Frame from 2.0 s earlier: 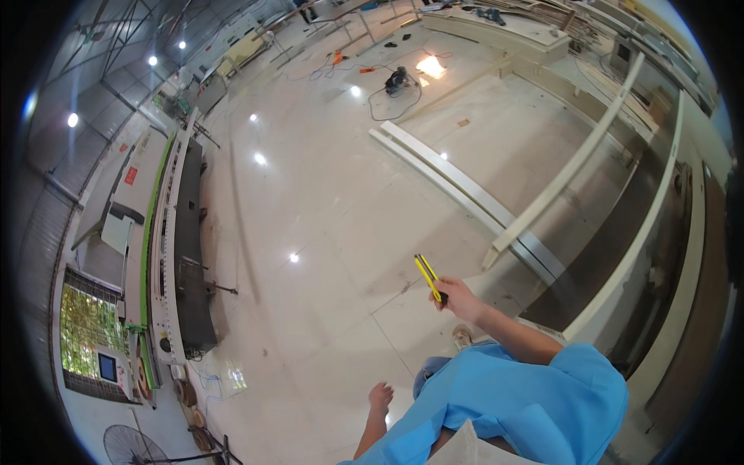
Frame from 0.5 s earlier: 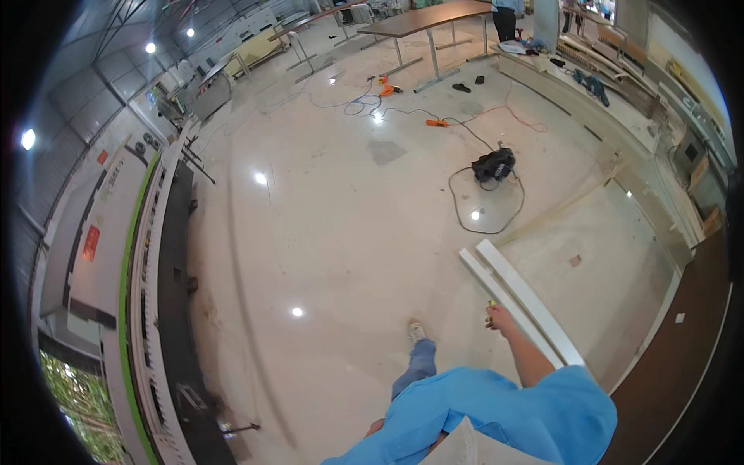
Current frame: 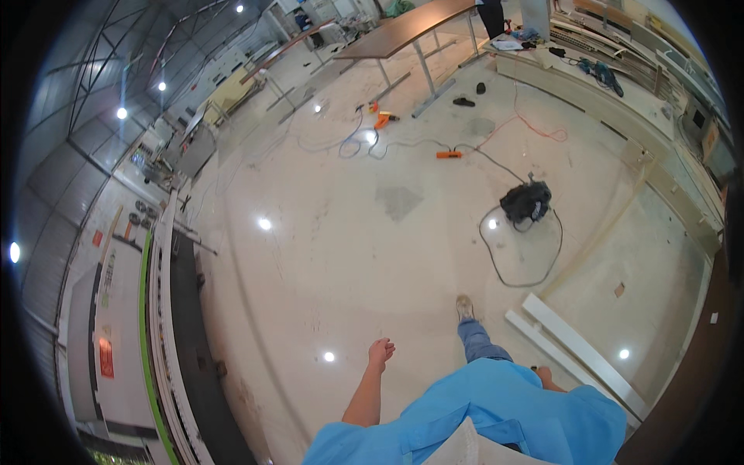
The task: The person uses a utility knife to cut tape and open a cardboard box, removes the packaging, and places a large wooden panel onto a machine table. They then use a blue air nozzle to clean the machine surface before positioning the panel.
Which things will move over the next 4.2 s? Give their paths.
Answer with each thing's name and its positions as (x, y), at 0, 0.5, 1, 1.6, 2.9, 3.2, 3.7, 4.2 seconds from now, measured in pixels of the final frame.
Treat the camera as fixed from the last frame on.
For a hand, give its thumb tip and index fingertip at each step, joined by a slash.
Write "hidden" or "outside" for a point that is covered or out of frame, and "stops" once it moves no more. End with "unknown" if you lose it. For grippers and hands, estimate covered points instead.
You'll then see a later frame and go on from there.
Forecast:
yellow utility knife: (534, 369) (501, 225) (480, 163) (458, 113) (492, 58) (484, 71) (476, 76) (471, 88)
left hand: (387, 339)/(388, 339) (397, 292)/(401, 300) (366, 189)/(373, 202) (380, 114)/(382, 118) (426, 41)/(423, 39) (429, 35)/(425, 33) (444, 34)/(446, 30) (445, 33)/(446, 29)
right hand: (532, 373)/(537, 368) (493, 217)/(499, 219) (464, 222)/(466, 225) (455, 107)/(458, 110) (490, 55)/(491, 58) (482, 68)/(482, 71) (477, 72)/(478, 77) (469, 86)/(468, 89)

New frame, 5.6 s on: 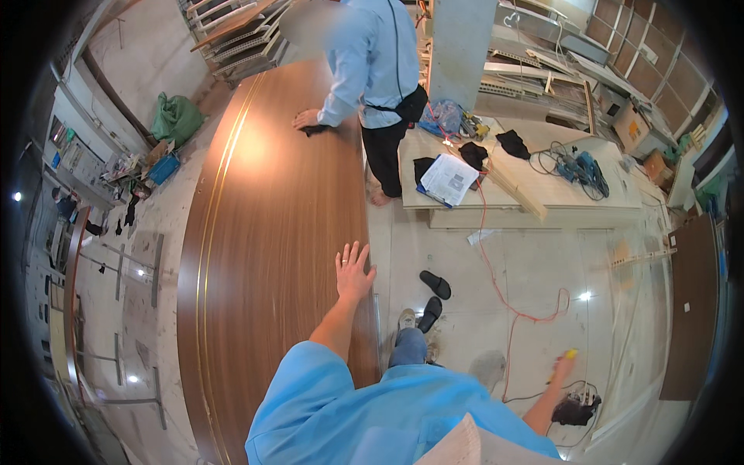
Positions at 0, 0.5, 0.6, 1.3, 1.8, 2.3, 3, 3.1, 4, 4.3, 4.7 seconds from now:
yellow utility knife: (566, 362) (502, 384) (493, 374) (482, 374) (482, 372) (482, 372) (481, 371) (481, 372) (483, 370) (480, 361) (478, 420)
right hand: (564, 355)/(564, 357) (500, 372)/(500, 373) (491, 363)/(491, 364) (477, 363)/(479, 363) (477, 361)/(479, 361) (477, 362)/(478, 361) (476, 360)/(478, 361) (476, 360)/(478, 361) (475, 360)/(477, 360) (479, 357)/(473, 368) (475, 418)/(472, 420)

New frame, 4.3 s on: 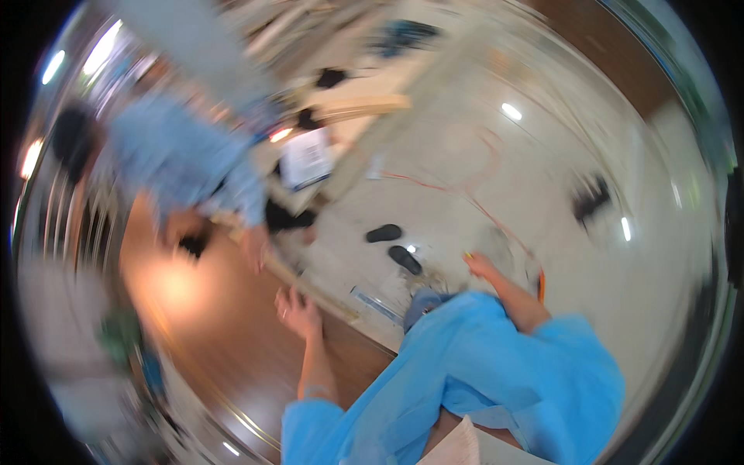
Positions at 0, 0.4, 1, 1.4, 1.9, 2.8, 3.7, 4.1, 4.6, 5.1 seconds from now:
yellow utility knife: (468, 257) (520, 295) (564, 330) (582, 323) (631, 298) (677, 265) (703, 225) (695, 211) (702, 196) (706, 183)
left hand: (307, 297)/(296, 288) (300, 293)/(283, 285) (539, 228)/(533, 227) (578, 210)/(572, 211) (641, 214)/(637, 217) (660, 205)/(657, 204) (678, 183)/(676, 183) (686, 158)/(684, 159) (691, 153)/(689, 154) (692, 146)/(691, 146)
right hand: (463, 256)/(469, 267) (515, 296)/(515, 299) (569, 320)/(566, 322) (587, 317)/(588, 320) (599, 304)/(597, 305) (679, 260)/(677, 262) (703, 220)/(702, 221) (695, 209)/(694, 212) (702, 193)/(701, 194) (706, 181)/(705, 183)

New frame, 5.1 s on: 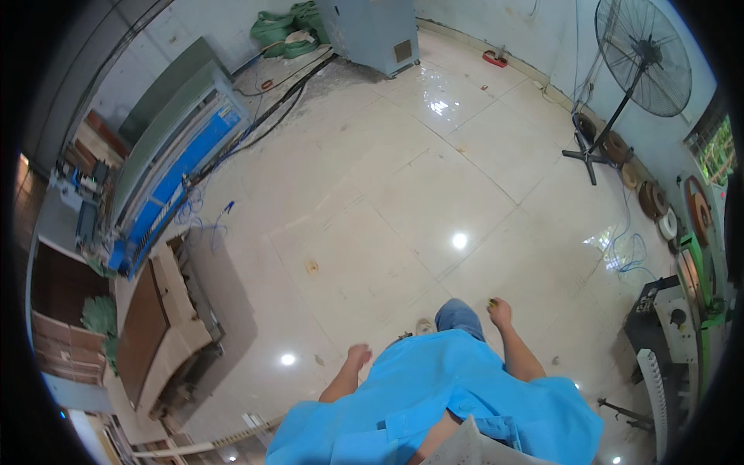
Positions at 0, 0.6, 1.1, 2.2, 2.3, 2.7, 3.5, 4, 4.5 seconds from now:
yellow utility knife: (493, 305) (479, 173) (411, 25) hidden hidden hidden hidden hidden hidden
left hand: (369, 346)/(370, 348) (374, 208)/(375, 213) (351, 153)/(354, 156) (301, 147)/(306, 149) (281, 154)/(284, 154) (237, 170)/(240, 171) (188, 207)/(190, 209) (162, 221)/(165, 221) (148, 260)/(149, 259)
right hand: (488, 310)/(491, 302) (475, 168)/(480, 170) (416, 26)/(416, 26) (279, 110)/(281, 114) (274, 112)/(276, 114) (253, 114)/(256, 114) (191, 164)/(194, 165) (171, 189)/(174, 189) (131, 225)/(132, 225)

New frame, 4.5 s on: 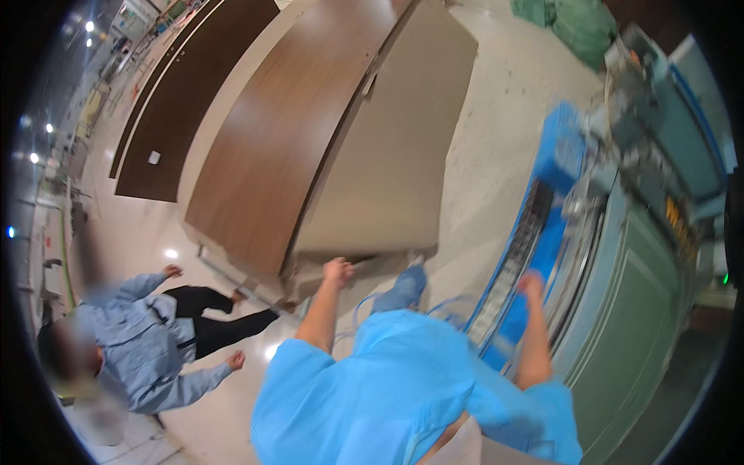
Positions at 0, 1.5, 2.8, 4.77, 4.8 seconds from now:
large brown wooden door panel with white label: (291, 122) (291, 122) (353, 29) (433, 44) (434, 42)
left hand: (344, 262)/(347, 263) (447, 70)/(450, 74) (489, 8)/(488, 12) (520, 39)/(514, 47) (521, 39)/(515, 49)
right hand: (526, 275)/(523, 275) (481, 25)/(482, 28) (402, 2)/(408, 9) (432, 1)/(435, 14) (432, 0)/(435, 14)

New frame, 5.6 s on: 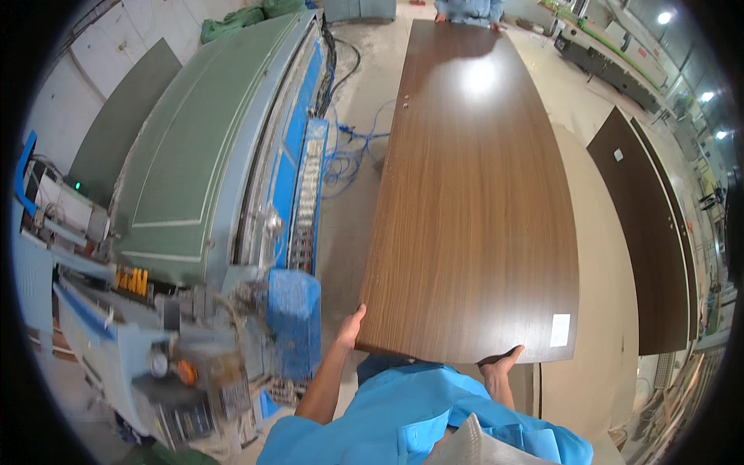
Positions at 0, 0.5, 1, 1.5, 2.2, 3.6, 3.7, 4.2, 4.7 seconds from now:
large brown wooden door panel with white label: (477, 163) (440, 104) (397, 72) (375, 55) (339, 47) (275, 67) (273, 69) (242, 77) (234, 90)
left hand: (362, 304)/(368, 314) (363, 254)/(385, 259) (355, 177)/(371, 187) (316, 144)/(332, 158) (288, 139)/(301, 143) (240, 187)/(250, 185) (255, 174)/(268, 172) (269, 142)/(290, 147) (241, 183)/(256, 186)
right hand: (523, 347)/(503, 335) (495, 259)/(475, 252) (491, 204)/(473, 198) (468, 160)/(455, 176) (441, 123)/(433, 133) (349, 108)/(351, 127) (344, 108)/(346, 126) (306, 109)/(309, 128) (287, 93)/(290, 110)

